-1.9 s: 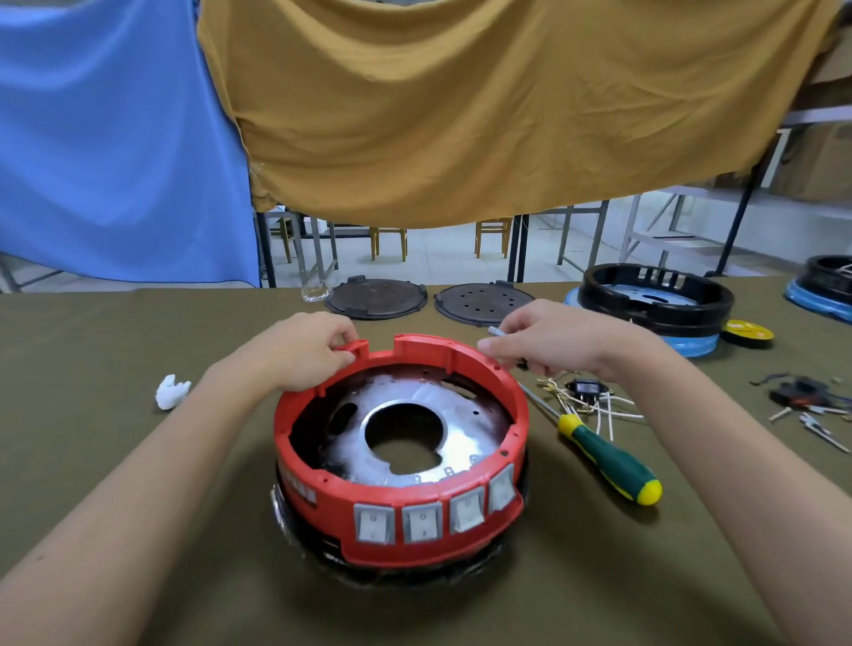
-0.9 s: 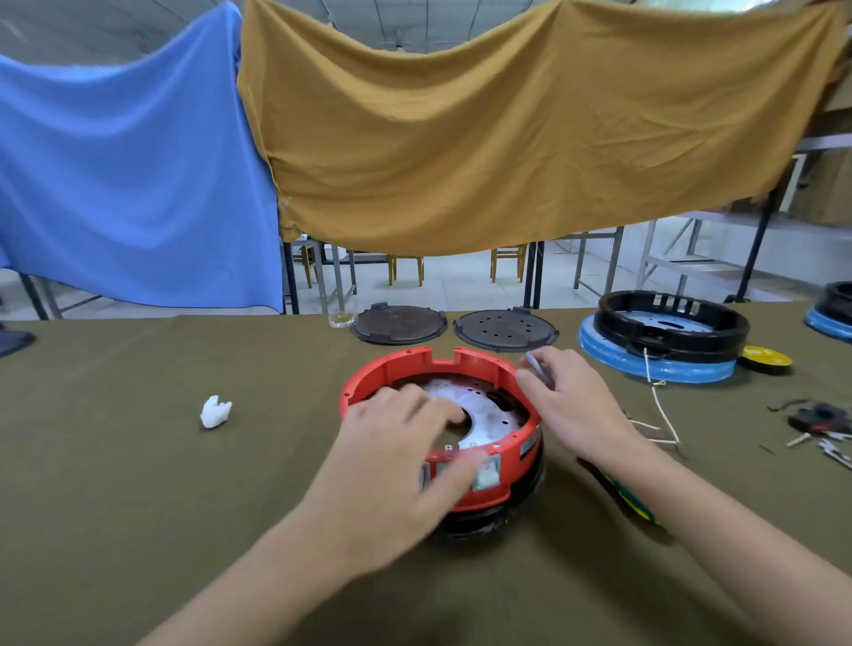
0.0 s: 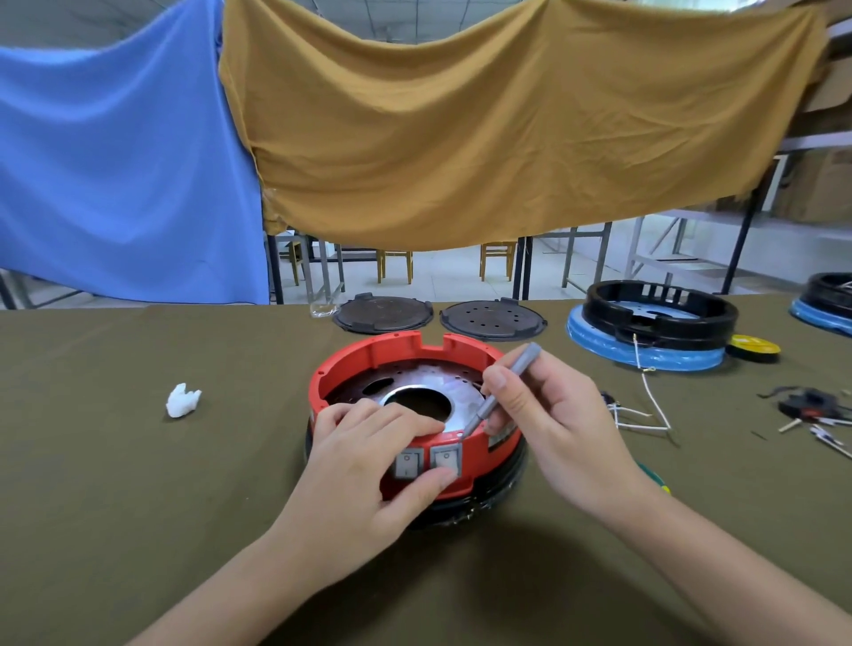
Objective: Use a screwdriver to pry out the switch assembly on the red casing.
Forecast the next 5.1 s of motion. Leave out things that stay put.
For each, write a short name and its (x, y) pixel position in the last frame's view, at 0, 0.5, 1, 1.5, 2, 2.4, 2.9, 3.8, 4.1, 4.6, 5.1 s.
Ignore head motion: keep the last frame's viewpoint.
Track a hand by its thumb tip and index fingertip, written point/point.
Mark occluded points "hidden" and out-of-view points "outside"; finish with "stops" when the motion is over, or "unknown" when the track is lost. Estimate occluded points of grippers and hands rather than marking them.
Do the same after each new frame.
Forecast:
slim gray screwdriver: (499, 390) (478, 385) (486, 393) (465, 387) (473, 400) (477, 395) (471, 399) (447, 409) (423, 407) (441, 402) (421, 402)
left hand: (453, 467)/(447, 434) (457, 474)/(449, 432) (457, 469)/(449, 430) (458, 471)/(449, 424) (466, 475)/(448, 432) (468, 479)/(448, 433) (466, 478)/(444, 435) (468, 480)/(436, 446) (470, 478)/(447, 429) (471, 481)/(430, 449) (469, 478)/(442, 433)
right hand: (490, 367)/(491, 392) (459, 357)/(468, 387) (471, 365)/(472, 394) (444, 350)/(455, 388) (457, 367)/(458, 402) (464, 363)/(463, 399) (453, 364)/(457, 405) (437, 387)/(434, 412) (396, 369)/(417, 410) (425, 381)/(428, 409) (392, 376)/(418, 408)

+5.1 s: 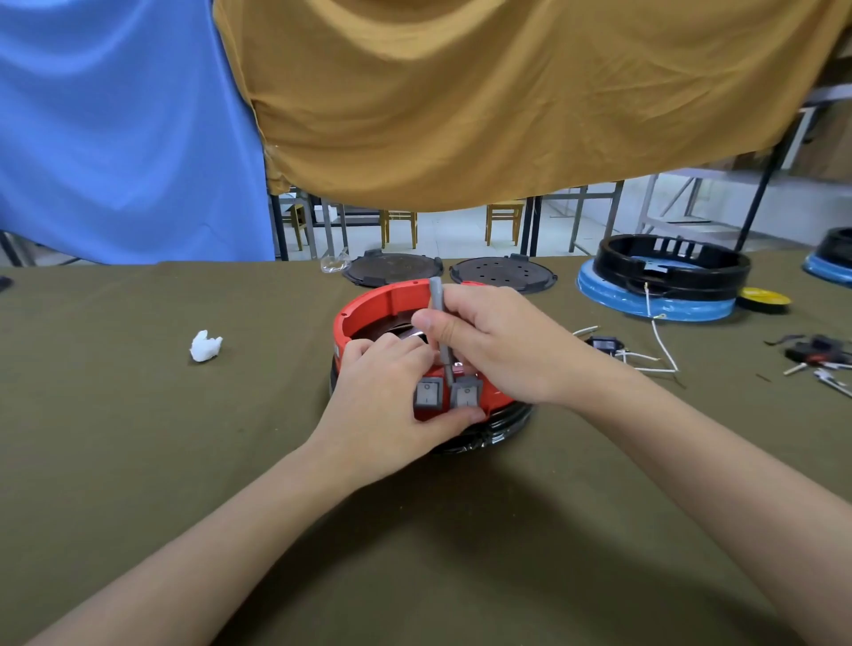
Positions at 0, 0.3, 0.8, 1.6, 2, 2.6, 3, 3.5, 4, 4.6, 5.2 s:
slim gray screwdriver: (442, 334) (459, 340) (462, 335) (502, 311) (509, 322) (495, 335) (492, 351) (500, 331) (498, 342) (446, 339) (446, 349)
right hand: (415, 308)/(438, 342) (441, 320)/(448, 349) (443, 318)/(452, 348) (492, 276)/(488, 316) (494, 299)/(493, 327) (481, 306)/(483, 343) (475, 327)/(479, 357) (488, 310)/(485, 339) (486, 311)/(483, 347) (424, 321)/(440, 347) (424, 334)/(435, 359)

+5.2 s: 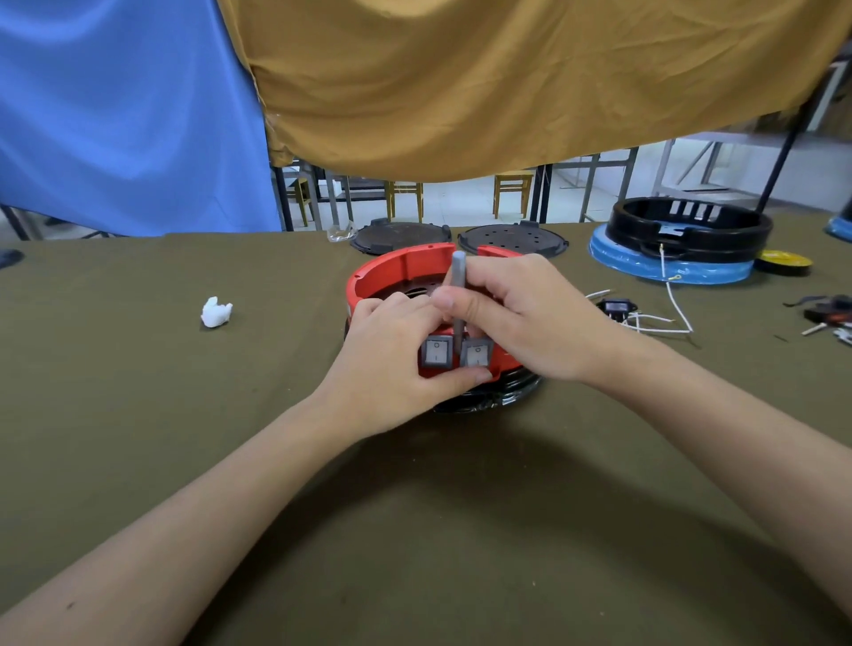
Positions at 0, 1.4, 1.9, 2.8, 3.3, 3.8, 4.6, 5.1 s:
slim gray screwdriver: (458, 305) (504, 286) (496, 304) (514, 299) (472, 291) (445, 285) (462, 298) (462, 289)
left hand: (491, 360)/(475, 317) (488, 368)/(464, 331) (490, 366)/(464, 332) (487, 365)/(463, 328) (488, 363)/(462, 333) (492, 363)/(476, 313) (488, 369)/(471, 327) (478, 369)/(460, 329)
right hand: (436, 289)/(447, 316) (487, 257)/(489, 298) (477, 286)/(485, 314) (506, 283)/(495, 308) (459, 274)/(462, 302) (413, 260)/(448, 298) (444, 274)/(455, 310) (442, 269)/(454, 304)

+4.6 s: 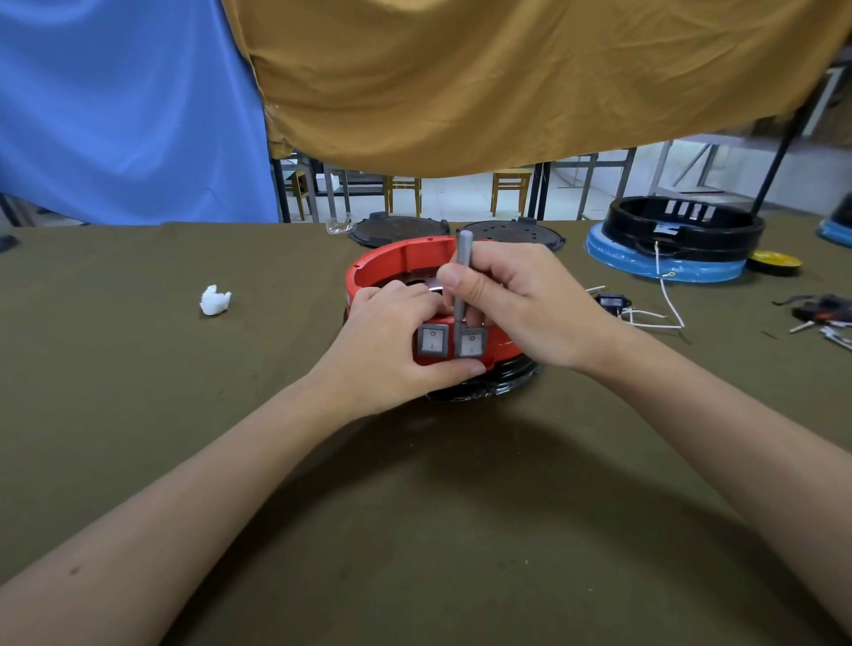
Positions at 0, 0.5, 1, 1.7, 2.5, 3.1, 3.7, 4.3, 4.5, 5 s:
slim gray screwdriver: (461, 288) (462, 279) (438, 291) (444, 298) (498, 281) (516, 285) (509, 293) (509, 290) (513, 274) (501, 283)
left hand: (485, 357)/(469, 318) (476, 357)/(458, 319) (475, 355)/(467, 309) (478, 356)/(462, 311) (457, 338)/(462, 318) stops
right hand: (444, 263)/(454, 299) (443, 258)/(453, 294) (411, 272)/(434, 305) (415, 279)/(444, 314) (475, 266)/(486, 294) (507, 288)/(496, 295) (500, 298)/(487, 303) (493, 283)/(486, 306) (498, 270)/(493, 287) (486, 265)/(484, 301)

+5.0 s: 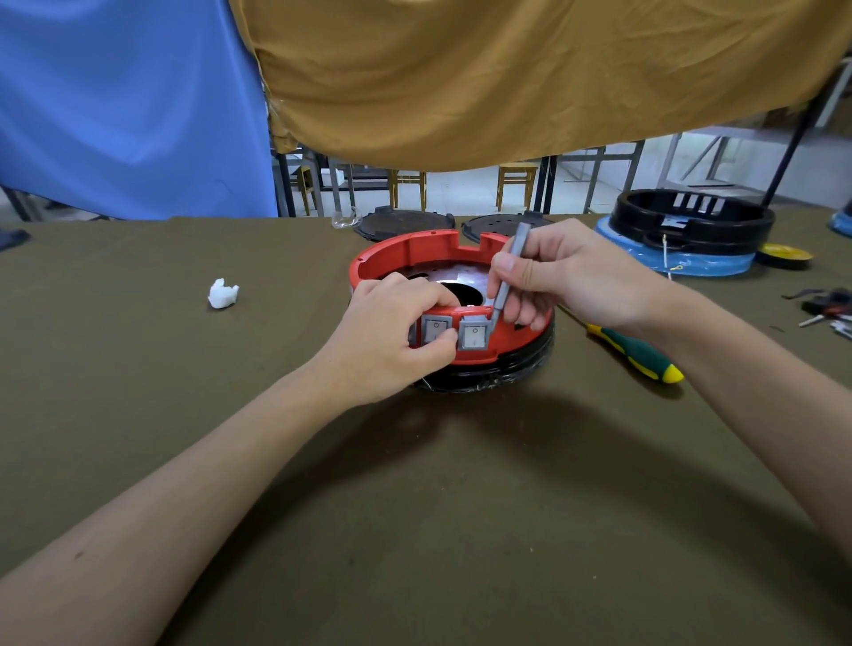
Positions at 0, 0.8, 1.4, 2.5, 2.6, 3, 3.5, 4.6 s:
round red casing with black base: (451, 306) (449, 307) (450, 309) (386, 305) (384, 306) (363, 311) (350, 324) (341, 328)
slim gray screwdriver: (507, 276) (458, 269) (455, 275) (496, 297) (490, 314) (501, 340) (468, 344) (466, 337)
gray rocker switch: (474, 334) (474, 334) (474, 334) (466, 320) (465, 321) (465, 308) stops
left hand: (460, 327)/(463, 309) (462, 327)/(461, 317) (461, 332)/(464, 314) (435, 327)/(440, 309) (426, 327)/(436, 306) (447, 319)/(436, 301) (454, 308)/(426, 321) (454, 301)/(428, 328)
right hand: (492, 257)/(490, 293) (430, 249)/(450, 287) (425, 258)/(450, 294) (507, 304)/(500, 301) (508, 317)/(496, 316) (491, 334)/(499, 338) (473, 343)/(474, 348) (461, 352)/(471, 342)

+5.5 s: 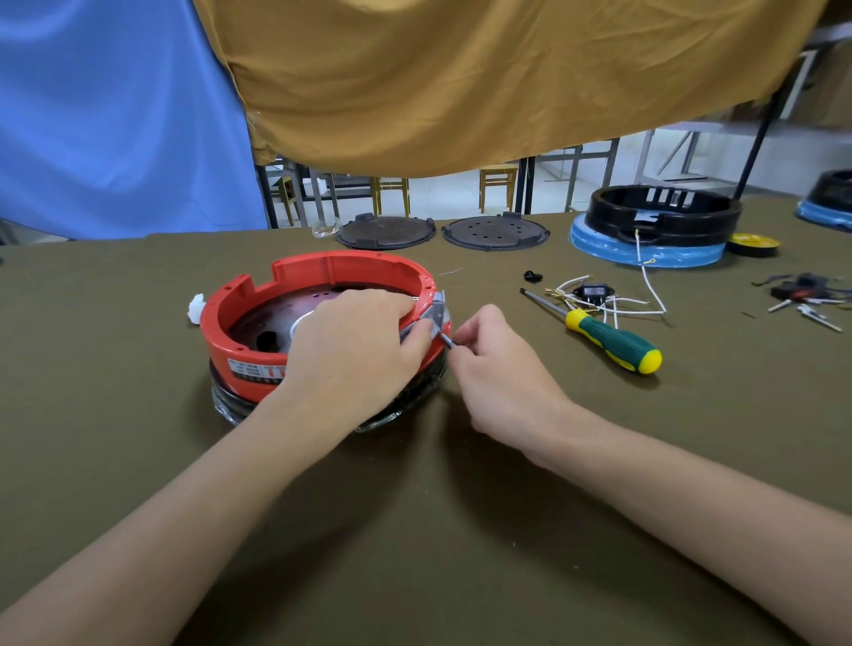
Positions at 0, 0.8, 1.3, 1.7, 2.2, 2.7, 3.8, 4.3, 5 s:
round red casing with black base: (324, 336) (319, 341) (318, 341) (320, 341) (321, 340) (323, 333) (318, 326) (351, 321) (421, 322)
slim gray screwdriver: (451, 344) (450, 333) (452, 335) (454, 336) (452, 332) hidden (555, 301) (474, 294) (475, 284)
gray rocker switch: (438, 312) (438, 312) (438, 312) (439, 312) (442, 311) (468, 307) (535, 313) hidden hidden
left hand: (428, 306)/(399, 334) (430, 300)/(402, 332) (430, 305)/(402, 332) (428, 305)/(399, 334) (427, 306)/(396, 338) (422, 312)/(404, 321) (418, 325)/(391, 316) (387, 344)/(407, 312) (412, 332)/(431, 320)
right hand: (453, 341)/(452, 342) (459, 327)/(466, 322) (448, 322)/(457, 313) (452, 339)/(457, 332) (456, 329)/(438, 273) (464, 317)/(464, 306) (565, 252)/(569, 293) (474, 304)/(471, 301) (469, 298)/(476, 275)

